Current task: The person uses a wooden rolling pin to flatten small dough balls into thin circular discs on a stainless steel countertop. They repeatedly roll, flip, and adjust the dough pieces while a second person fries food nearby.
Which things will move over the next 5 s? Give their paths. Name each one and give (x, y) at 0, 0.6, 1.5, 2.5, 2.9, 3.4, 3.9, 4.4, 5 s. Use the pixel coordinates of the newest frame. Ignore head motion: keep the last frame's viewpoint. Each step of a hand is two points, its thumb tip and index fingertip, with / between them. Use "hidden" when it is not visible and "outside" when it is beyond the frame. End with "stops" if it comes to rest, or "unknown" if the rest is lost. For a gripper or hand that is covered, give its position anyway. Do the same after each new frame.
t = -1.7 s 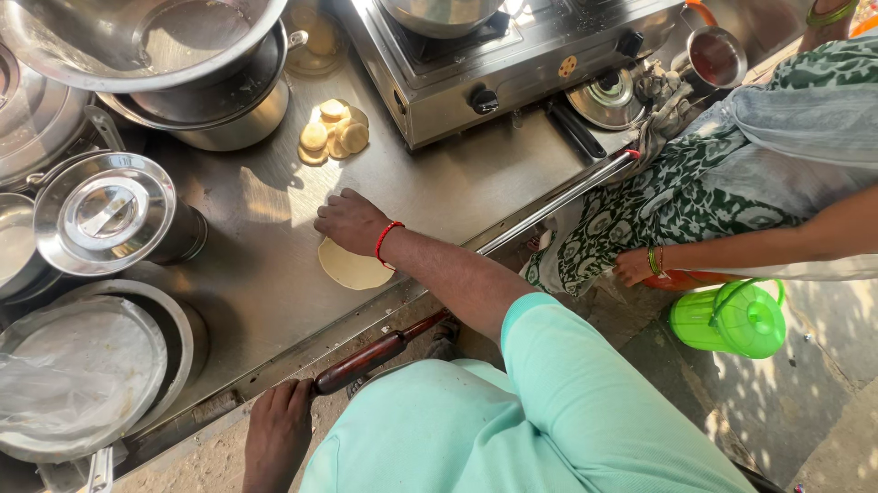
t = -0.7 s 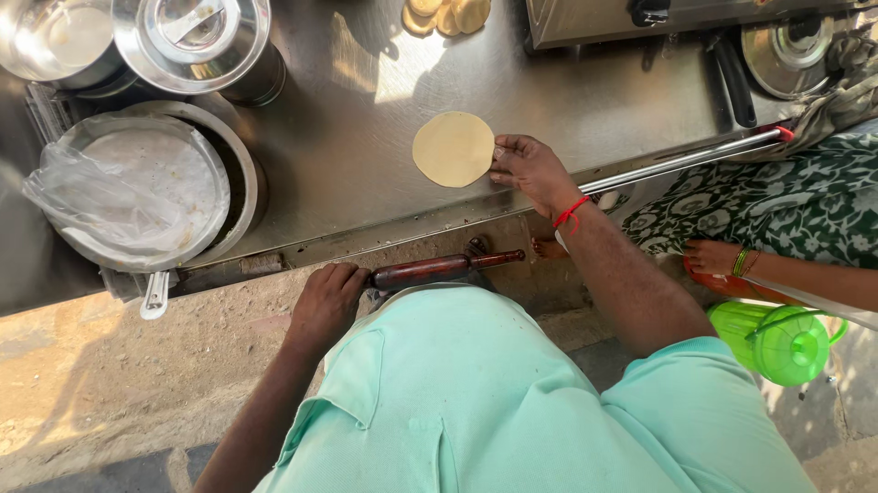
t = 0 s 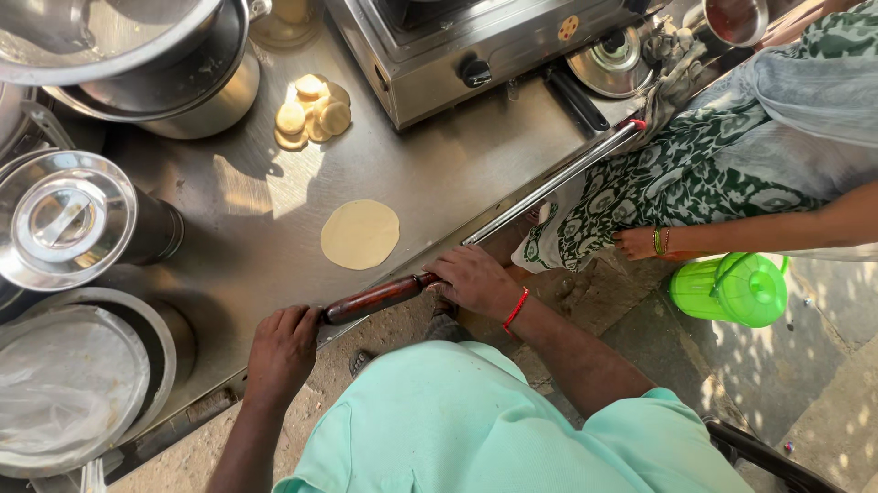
dark wooden rolling pin: (373, 300) (368, 267) (362, 235) (351, 200) (369, 279) (354, 323) (354, 341) (364, 342) (372, 341)
round piece of pale dough: (359, 234) (359, 234) (359, 234) (359, 234) (359, 234) (361, 232) (363, 226) (387, 271) (481, 153)
left hand: (313, 328)/(315, 307) (318, 297)/(313, 279) (350, 274)/(294, 232) (330, 221)/(275, 187) (325, 329)/(310, 298) (307, 363)/(298, 353) (309, 386)/(300, 371) (316, 380)/(308, 365) (320, 376)/(315, 359)
right hand: (434, 292)/(426, 267) (422, 258)/(419, 240) (408, 251)/(420, 194) (391, 208)/(416, 156) (432, 292)/(436, 246) (349, 199)/(341, 198) (343, 208)/(340, 200) (371, 259)/(370, 253) (548, 200)/(544, 196)

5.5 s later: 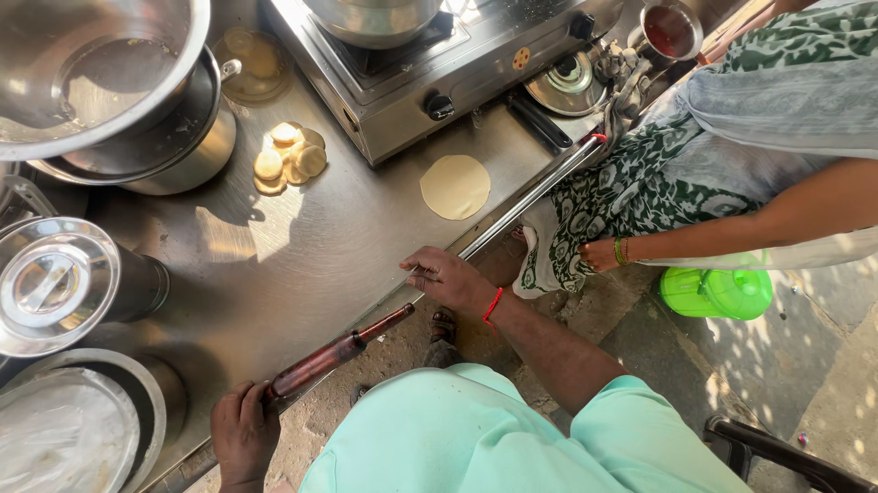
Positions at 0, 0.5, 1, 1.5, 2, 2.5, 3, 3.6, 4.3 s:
dark wooden rolling pin: (318, 366) (328, 358) (331, 364) (329, 403) (328, 316) (326, 298) (324, 295) (323, 304) (343, 368)
round piece of pale dough: hidden (303, 153) (316, 277) (316, 286) (313, 281) (313, 281) (313, 281) (313, 281) (317, 289)
left hand: (272, 391)/(266, 381) (278, 391)/(269, 381) (276, 393)/(266, 384) (274, 431)/(262, 426) (274, 358)/(269, 342) (319, 344)/(258, 310) (318, 338)/(252, 307) (277, 350)/(276, 330) (291, 414)/(284, 395)
right hand: (412, 280)/(407, 265) (315, 165)/(295, 143) (338, 273)/(331, 258) (336, 338)/(310, 280) (375, 290)/(362, 262) (377, 308)/(369, 254) (380, 317)/(376, 254) (340, 273)/(326, 255) (303, 284)/(305, 277)

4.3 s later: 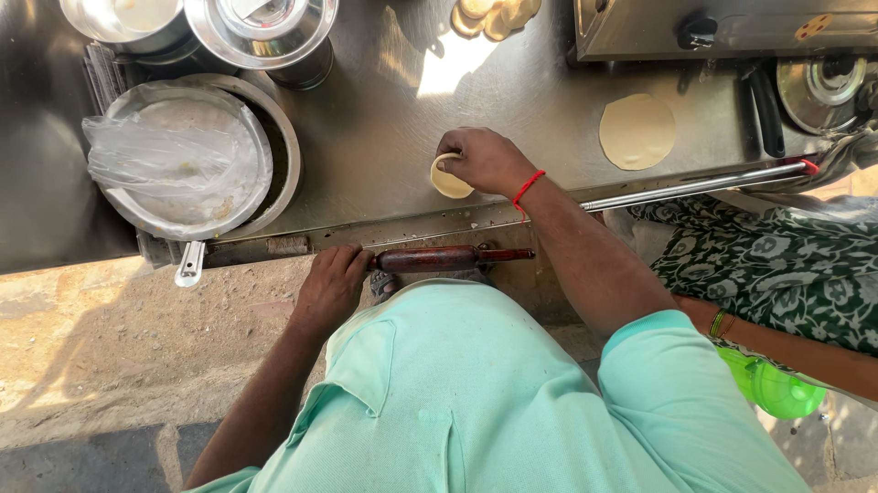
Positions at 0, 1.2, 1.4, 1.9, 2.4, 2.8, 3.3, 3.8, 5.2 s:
dark wooden rolling pin: (428, 259) (448, 153) (449, 168) (453, 161) (444, 220) (421, 259) (446, 266) (451, 187) (466, 154)
round piece of pale dough: (451, 175) (461, 162) (461, 162) (461, 162) (452, 165) (456, 170) (458, 172) (464, 139) (464, 139)
left hand: (365, 270)/(367, 251) (427, 187)/(385, 121) (431, 211)/(387, 143) (431, 189)/(395, 126) (377, 232)/(384, 211) (360, 276)/(365, 255) (380, 274)/(388, 252) (384, 189)/(391, 172) (438, 190)/(413, 126)
right hand: (442, 163)/(444, 157) (486, 192)/(517, 138) (487, 220)/(518, 164) (492, 218)/(524, 163) (448, 136)/(443, 124) (443, 148)/(446, 133) (493, 151)/(485, 151) (522, 201)/(525, 181) (503, 204)/(539, 151)

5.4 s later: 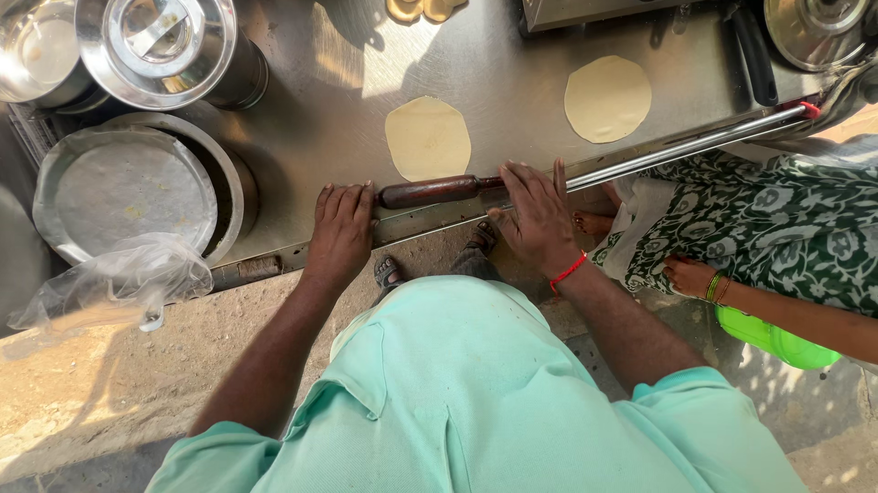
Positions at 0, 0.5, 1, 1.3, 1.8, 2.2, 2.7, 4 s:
dark wooden rolling pin: (428, 192) (402, 267) (401, 290) (406, 287) (412, 259) (396, 135) (406, 144) (411, 161)
round piece of pale dough: (428, 140) (429, 156) (432, 179) (402, 199) (422, 156) stops
left hand: (372, 225)/(369, 189) (345, 286)/(345, 267) (342, 308)/(343, 288) (344, 307)/(347, 286) (345, 270)/(351, 249) (357, 164)/(333, 125) (357, 178)/(344, 146) (368, 169)/(340, 121)
right hand: (488, 214)/(500, 170) (401, 123)/(404, 121) (410, 174)/(413, 161) (417, 165)/(419, 160) (501, 224)/(500, 196) (463, 150)/(465, 122) (479, 169)/(475, 137) (460, 196)/(490, 142)

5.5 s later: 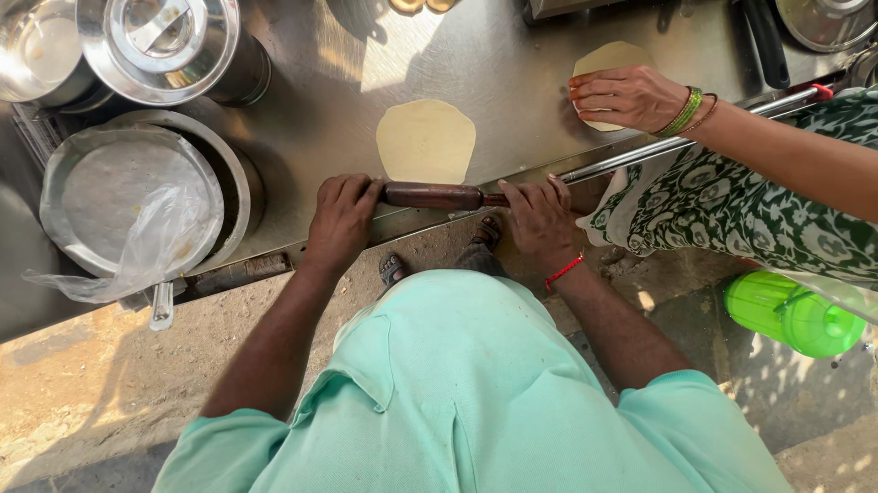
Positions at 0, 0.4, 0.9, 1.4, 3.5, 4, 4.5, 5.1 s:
dark wooden rolling pin: (434, 197) (414, 120) (406, 203) (401, 262) hidden hidden (371, 257) (375, 249)
round piece of pale dough: (425, 144) (425, 144) (425, 144) (430, 158) (436, 178) stops
left hand: (366, 207)/(376, 179) (366, 136)/(354, 102) (344, 218)/(348, 196) (345, 282)/(345, 263) unknown
right hand: (509, 213)/(507, 182) (488, 145)/(490, 113) (471, 173)/(470, 155) (411, 119)/(406, 122) (517, 207)/(539, 174) (519, 205)/(541, 176) (517, 202)/(540, 172) (531, 187)/(550, 156)

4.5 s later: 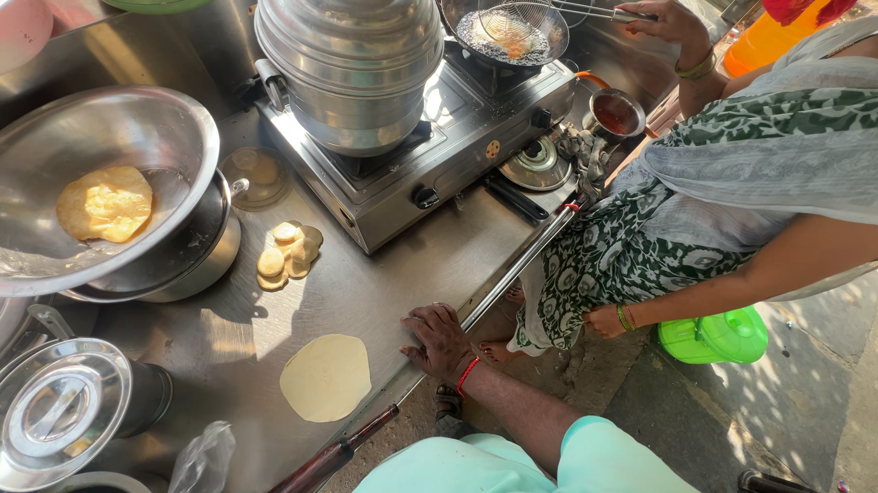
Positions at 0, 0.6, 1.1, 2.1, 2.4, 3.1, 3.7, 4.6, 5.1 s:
dark wooden rolling pin: (313, 470) (312, 459) (315, 447) (319, 460) (314, 461) (322, 444) (324, 440) stops
round piece of pale dough: (325, 378) (325, 378) (325, 378) (325, 378) (325, 378) (323, 364) (328, 368) (449, 235) (452, 231)
clear plastic bag: (203, 460) (203, 460) (322, 344) (496, 404) hidden hidden (492, 365) stops
left hand: (259, 480)/(253, 465) (266, 480)/(259, 466) outside/(260, 478) outside/(265, 487) outside/(262, 483) (279, 490)/(269, 472) stops
right hand: (400, 350)/(406, 319) (400, 334)/(402, 306) (351, 346)/(338, 297) (516, 429)/(501, 397) (471, 406)/(463, 400) (308, 339)/(302, 337) (312, 358)/(307, 348) (485, 235)/(482, 232) (422, 301)/(420, 292)

